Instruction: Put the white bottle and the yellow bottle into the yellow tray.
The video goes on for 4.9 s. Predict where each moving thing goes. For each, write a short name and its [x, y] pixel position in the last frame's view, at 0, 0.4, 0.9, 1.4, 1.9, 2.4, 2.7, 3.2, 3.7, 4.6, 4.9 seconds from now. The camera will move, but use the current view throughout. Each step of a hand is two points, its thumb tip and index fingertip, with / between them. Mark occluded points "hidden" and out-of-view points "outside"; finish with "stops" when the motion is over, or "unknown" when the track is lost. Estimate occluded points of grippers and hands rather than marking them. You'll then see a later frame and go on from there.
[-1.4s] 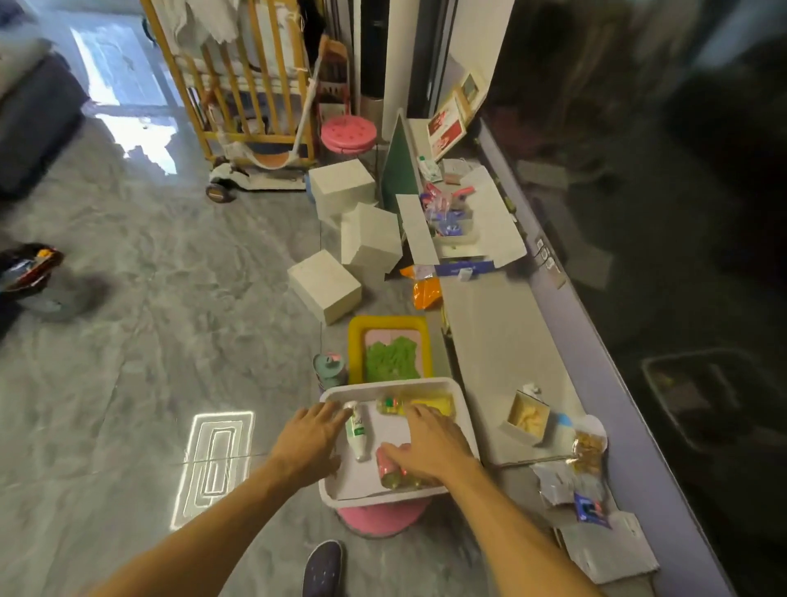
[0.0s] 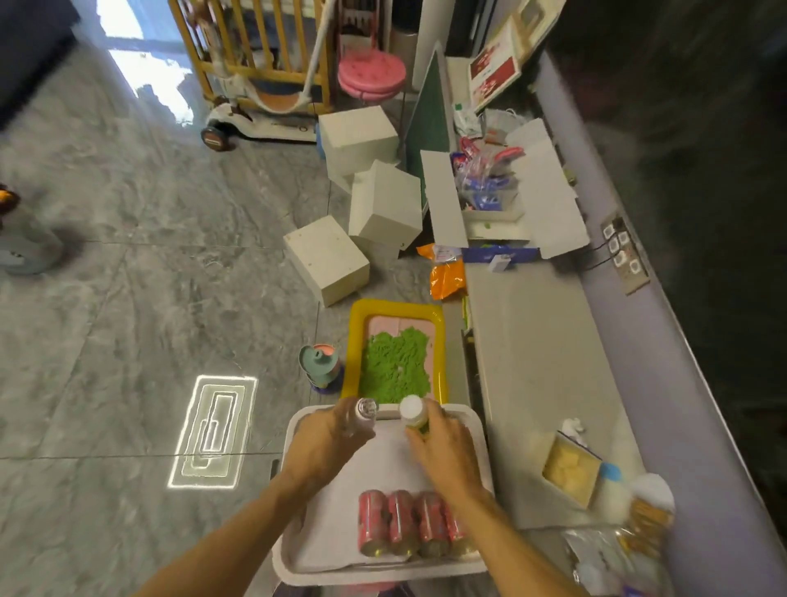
small white bottle: [363, 417] [395, 326] outside hidden hidden hidden hidden hidden hidden hidden hidden
yellow bottle with white cap: [416, 417] [517, 380] hidden hidden hidden hidden hidden hidden hidden hidden hidden
left hand: [373, 430]/[363, 407] [427, 344]/[398, 316] outside/[708, 284] unknown
right hand: [408, 427]/[420, 407] [484, 359]/[524, 341] unknown

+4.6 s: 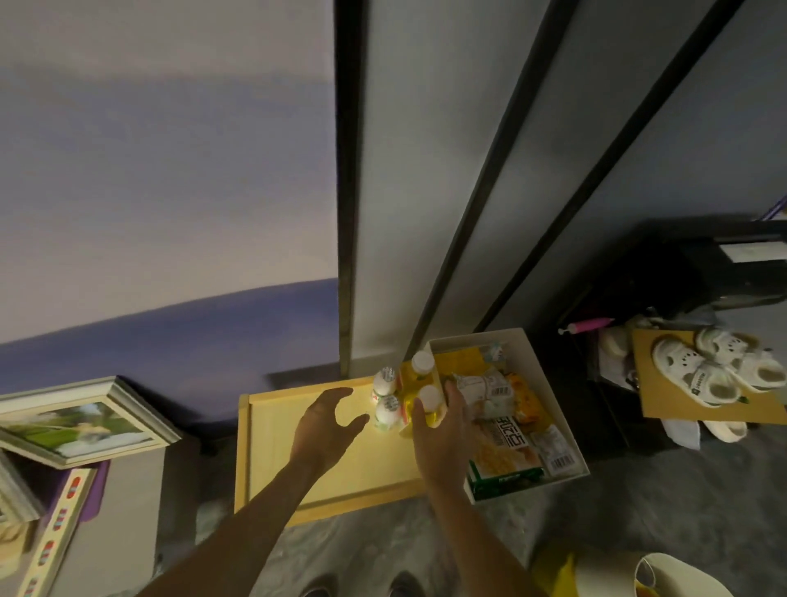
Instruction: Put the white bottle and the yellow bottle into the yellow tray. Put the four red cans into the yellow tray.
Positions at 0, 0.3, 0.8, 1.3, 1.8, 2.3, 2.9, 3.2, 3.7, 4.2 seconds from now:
left hand: [369, 414]/[350, 387] [301, 420]/[281, 369] outside unknown
right hand: [416, 398]/[447, 380] [369, 411]/[411, 360] outside/[63, 358] unknown

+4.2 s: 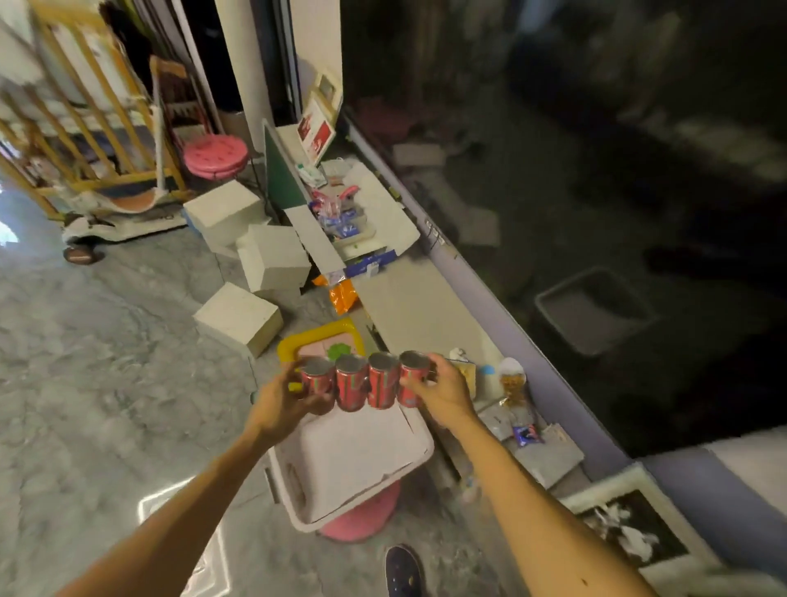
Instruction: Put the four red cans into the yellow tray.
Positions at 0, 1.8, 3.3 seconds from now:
row of four red cans: [366, 380] hidden outside

